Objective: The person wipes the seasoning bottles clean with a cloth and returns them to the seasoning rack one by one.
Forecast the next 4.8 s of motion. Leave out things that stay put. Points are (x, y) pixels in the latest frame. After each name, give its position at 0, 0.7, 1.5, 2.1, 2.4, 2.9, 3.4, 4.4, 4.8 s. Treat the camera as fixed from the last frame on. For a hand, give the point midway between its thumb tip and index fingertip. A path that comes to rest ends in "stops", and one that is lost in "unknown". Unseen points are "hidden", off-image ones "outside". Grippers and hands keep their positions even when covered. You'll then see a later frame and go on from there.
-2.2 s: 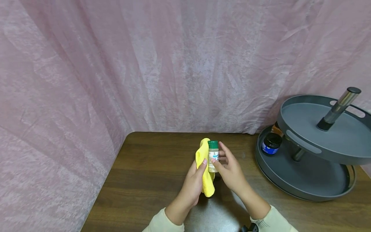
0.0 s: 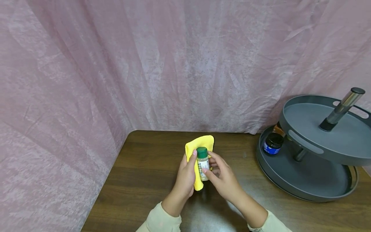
yellow cleaning cloth: (196, 157) (202, 162) (204, 165) (203, 168) (202, 167) (206, 168) (205, 171) (191, 155) (174, 149)
green-capped seasoning bottle: (203, 164) (209, 158) (213, 157) (214, 159) (216, 159) (222, 154) (216, 158) (240, 147) (259, 149)
left hand: (196, 149) (203, 154) (202, 154) (196, 153) (195, 153) (196, 153) (199, 154) (182, 145) (165, 139)
right hand: (202, 160) (209, 153) (210, 157) (208, 159) (210, 159) (216, 152) (211, 158) (235, 144) (255, 146)

